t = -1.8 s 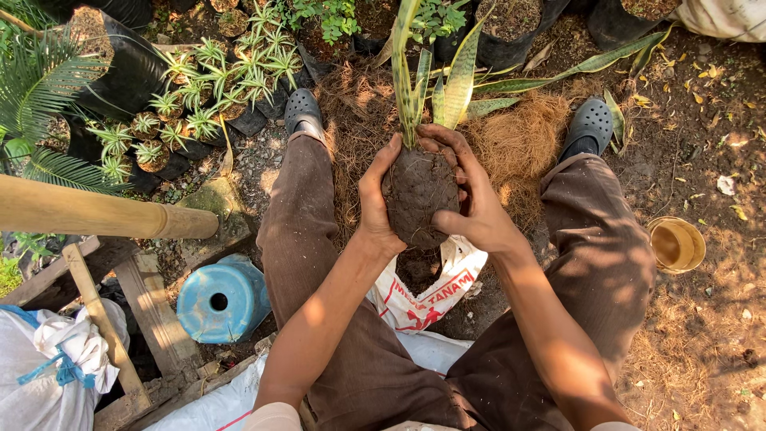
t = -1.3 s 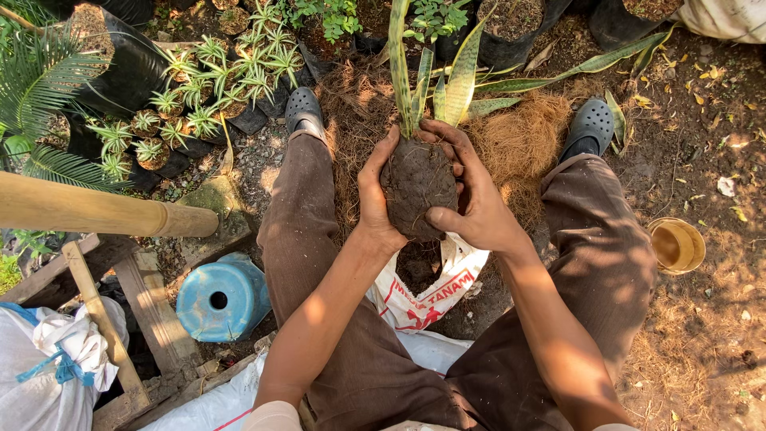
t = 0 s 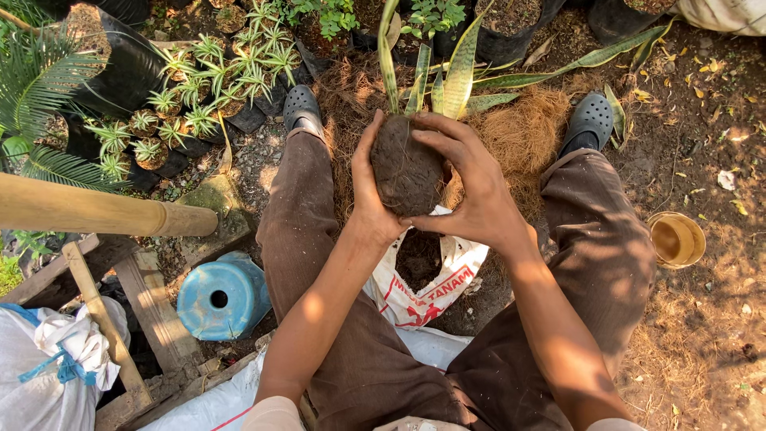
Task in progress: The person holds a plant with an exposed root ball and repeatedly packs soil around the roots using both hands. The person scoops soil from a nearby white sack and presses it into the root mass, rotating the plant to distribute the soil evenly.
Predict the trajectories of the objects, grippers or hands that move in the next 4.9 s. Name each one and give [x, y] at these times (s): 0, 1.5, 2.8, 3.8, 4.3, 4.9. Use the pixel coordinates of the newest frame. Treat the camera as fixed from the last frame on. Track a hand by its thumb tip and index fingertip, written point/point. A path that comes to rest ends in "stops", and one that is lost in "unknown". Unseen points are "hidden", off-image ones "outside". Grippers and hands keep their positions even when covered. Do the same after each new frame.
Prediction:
snake plant with soil root ball: [407, 163] [411, 162] [408, 162] [422, 183] [420, 162] [427, 162]
left hand: [371, 117]/[410, 122] [373, 119]/[412, 123] [372, 120]/[407, 120] [351, 136]/[399, 115] [375, 125]/[419, 123] [385, 138]/[404, 121]
right hand: [406, 227]/[415, 130] [409, 217]/[417, 143] [396, 211]/[419, 148] [495, 184]/[444, 144] [425, 183]/[440, 117] [418, 188]/[438, 120]

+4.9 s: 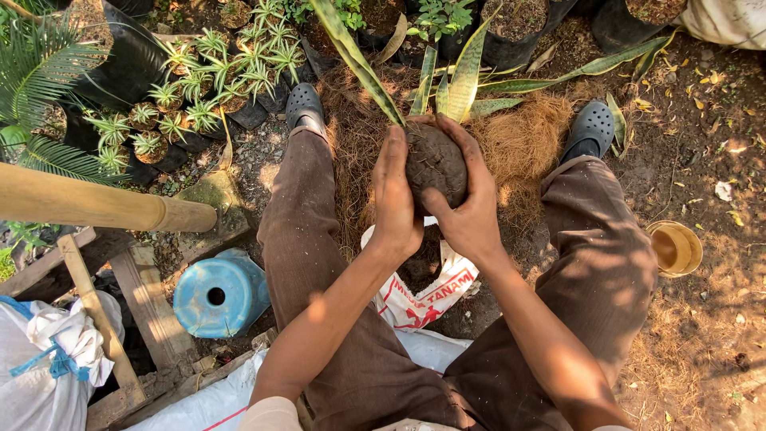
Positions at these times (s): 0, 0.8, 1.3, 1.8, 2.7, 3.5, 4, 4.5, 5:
snake plant with soil root ball: [432, 163] [430, 165] [426, 162] [425, 159] [437, 176] [439, 183] [435, 178] [440, 189] [442, 184]
left hand: [391, 138]/[409, 121] [396, 137]/[407, 121] [387, 128]/[414, 124] [386, 126]/[418, 122] [415, 143]/[433, 132] [423, 155]/[431, 136] [431, 152]/[431, 134] [436, 159]/[445, 148] [418, 157]/[433, 133]
right hand: [424, 189]/[445, 121] [454, 168]/[443, 122] [431, 175]/[442, 120] [417, 191]/[443, 114] [445, 167]/[437, 128] [457, 162]/[437, 133] [439, 173]/[434, 132] [464, 159]/[439, 137] [475, 155]/[441, 131]

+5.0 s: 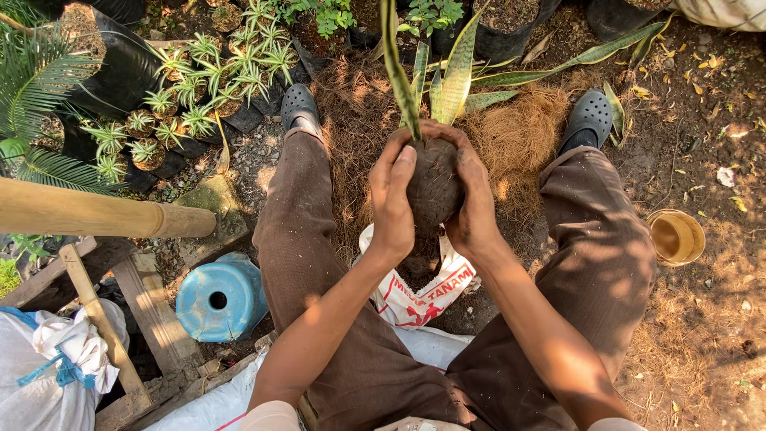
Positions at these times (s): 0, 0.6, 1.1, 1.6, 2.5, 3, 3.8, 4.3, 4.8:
snake plant with soil root ball: [433, 181] [428, 171] [419, 170] [413, 167] [415, 158] [412, 157] [405, 159] [405, 170] [406, 168]
left hand: [408, 154]/[423, 129] [439, 163]/[425, 127] [391, 138]/[399, 118] [384, 132]/[403, 115] [381, 130]/[408, 112] [376, 129]/[406, 115] [376, 126]/[400, 116] [391, 128]/[414, 128] [390, 131]/[413, 129]
right hand: [464, 151]/[431, 127] [465, 159]/[437, 123] [412, 194]/[429, 120] [409, 198]/[431, 117] [414, 191]/[434, 113] [407, 208]/[438, 113] [395, 211]/[426, 114] [404, 220]/[402, 172] [406, 223]/[396, 168]

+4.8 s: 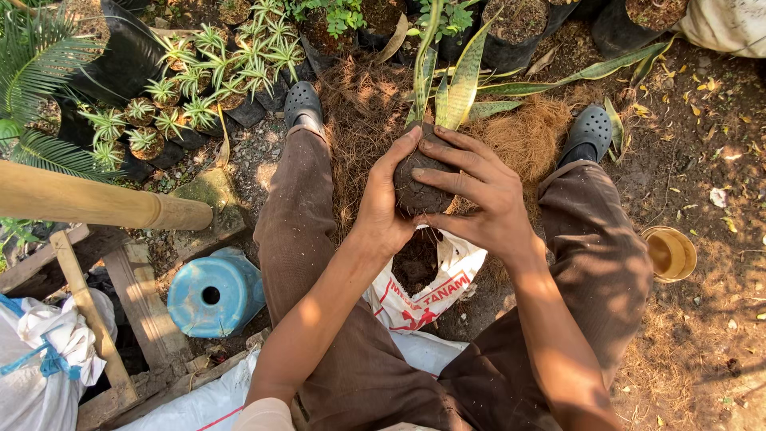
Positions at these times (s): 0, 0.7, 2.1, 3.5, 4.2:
left hand: [407, 134]/[429, 133] [405, 136]/[427, 133] [405, 122]/[424, 113] [395, 136]/[420, 130] [388, 140]/[423, 131]
right hand: [418, 226]/[414, 171] [418, 226]/[416, 169] [424, 200]/[416, 160] [412, 221]/[413, 181] [444, 195]/[435, 131]

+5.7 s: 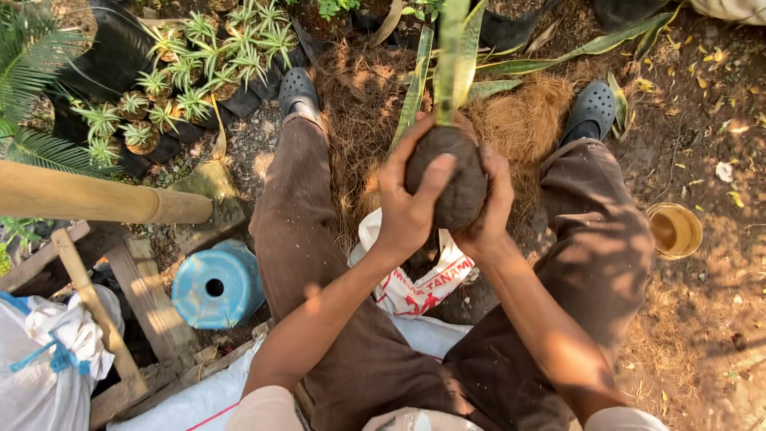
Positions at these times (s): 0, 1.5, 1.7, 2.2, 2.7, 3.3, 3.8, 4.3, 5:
snake plant with soil root ball: [446, 174] [409, 168] stops
left hand: [447, 165]/[442, 125] [379, 127]/[409, 108] [373, 125]/[406, 109] [374, 129]/[406, 108] [374, 131]/[406, 110] [377, 132]/[406, 113] stops
right hand: [490, 155]/[449, 123] [392, 266]/[398, 237] [393, 271]/[398, 242] [405, 275]/[415, 240] [411, 278]/[430, 258] [410, 259]/[420, 252] [418, 245]/[425, 228] [409, 270]/[418, 256] [402, 246]/[403, 248]

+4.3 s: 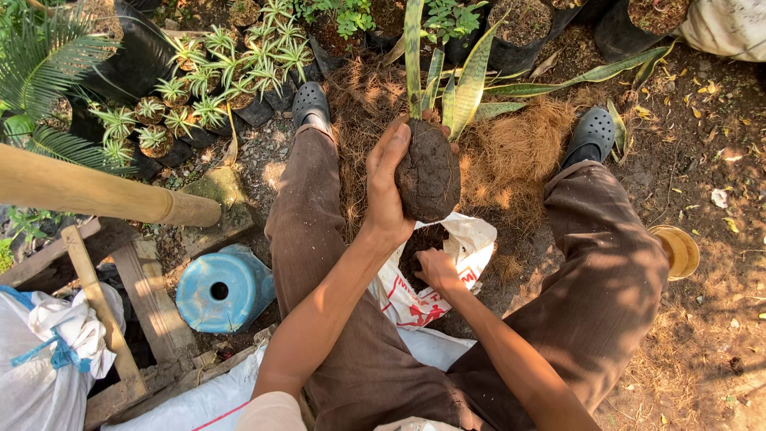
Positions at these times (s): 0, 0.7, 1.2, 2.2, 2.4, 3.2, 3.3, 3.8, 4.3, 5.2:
left hand: [403, 129]/[430, 114] [404, 130]/[428, 114] [404, 132]/[428, 115] [402, 133]/[428, 117] [399, 132]/[426, 119] [380, 127]/[428, 122] [379, 129]/[426, 121] [387, 130]/[433, 125] [377, 123]/[423, 118] [428, 139]/[427, 113]
right hand: [414, 274]/[423, 261] [409, 249]/[409, 252] [419, 232]/[426, 252] [419, 232]/[422, 237] [416, 233]/[419, 235] [420, 233]/[426, 247] [418, 234]/[426, 246] [406, 229]/[402, 209] [466, 206]/[459, 190] [435, 167]/[446, 102]

